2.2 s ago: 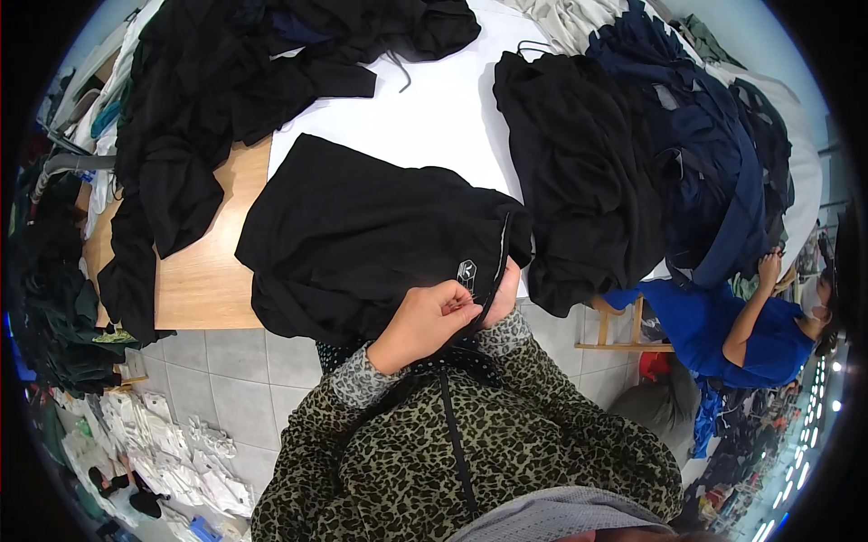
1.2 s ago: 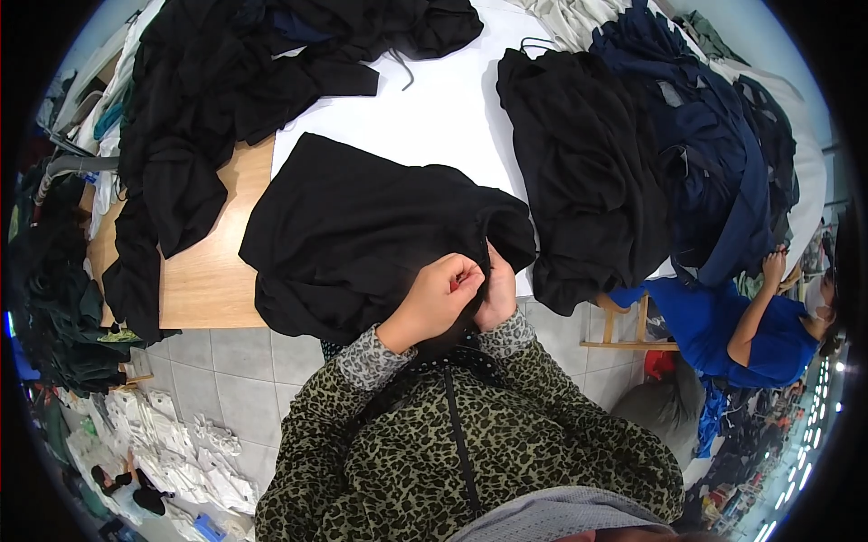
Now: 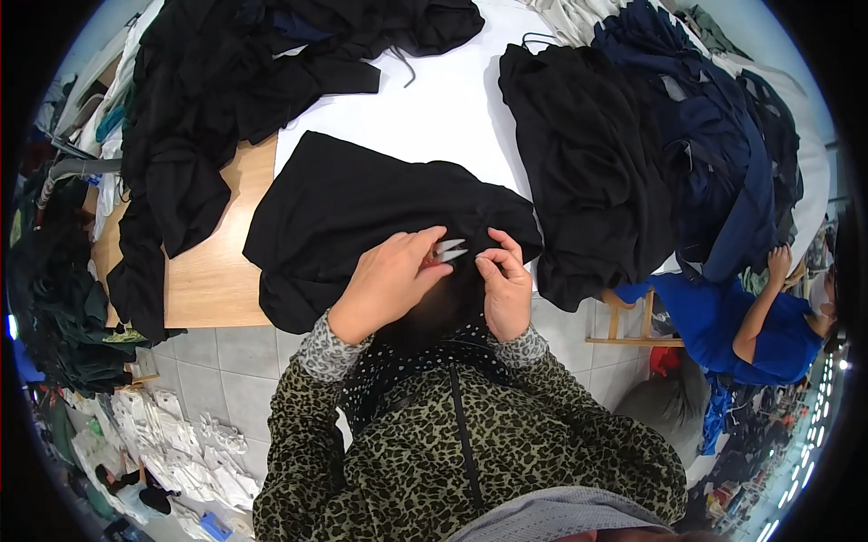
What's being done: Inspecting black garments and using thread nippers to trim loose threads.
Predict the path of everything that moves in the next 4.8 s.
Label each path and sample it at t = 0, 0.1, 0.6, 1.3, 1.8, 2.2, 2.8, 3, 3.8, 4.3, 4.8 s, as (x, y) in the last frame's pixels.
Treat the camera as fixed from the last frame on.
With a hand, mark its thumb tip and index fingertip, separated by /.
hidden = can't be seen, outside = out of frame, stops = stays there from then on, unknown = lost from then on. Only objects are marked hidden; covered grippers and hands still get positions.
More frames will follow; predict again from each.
red-handled thread nippers: (445, 251) (444, 262) (456, 264) (421, 239) (398, 274) (386, 270) (387, 261) (409, 267) (432, 282) (433, 274) (423, 275)
left hand: (444, 269)/(439, 233) (442, 281)/(435, 246) (446, 277)/(442, 256) (436, 263)/(427, 229) (418, 278)/(416, 280) (406, 271)/(394, 274) (405, 265)/(394, 265) (414, 266)/(407, 259) (469, 296)/(457, 259) (448, 285)/(442, 269) (440, 291)/(438, 271)
right hand: (479, 260)/(478, 258) (479, 261)/(478, 259) (480, 260)/(480, 260) (499, 253)/(501, 232) (491, 249)/(471, 247) (511, 242)/(488, 234) (500, 248)/(477, 242) (492, 252)/(476, 248) (489, 265)/(476, 265) (485, 286)/(516, 256) (454, 284)/(446, 259)

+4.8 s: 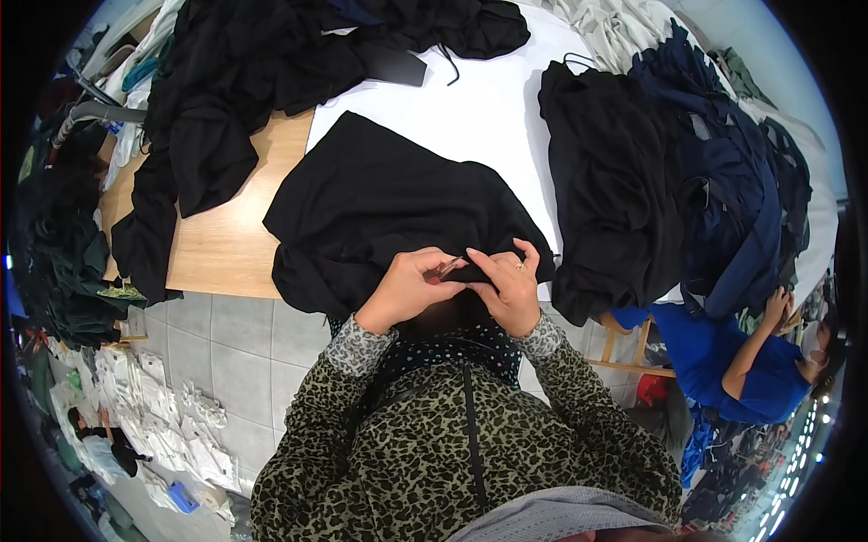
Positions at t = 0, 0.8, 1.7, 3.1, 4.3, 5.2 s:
red-handled thread nippers: (446, 268) (438, 278) (433, 250) (447, 265) (475, 256) (450, 269)
left hand: (461, 287)/(461, 267) (466, 286)/(465, 262) (458, 254)/(456, 259) (456, 283)/(444, 257) (476, 263)/(471, 260) (468, 286)/(466, 256)
right hand: (474, 282)/(471, 256) (484, 277)/(481, 267) (470, 286)/(474, 271) (476, 285)/(478, 270) (477, 283)/(483, 267) (486, 282)/(488, 262)

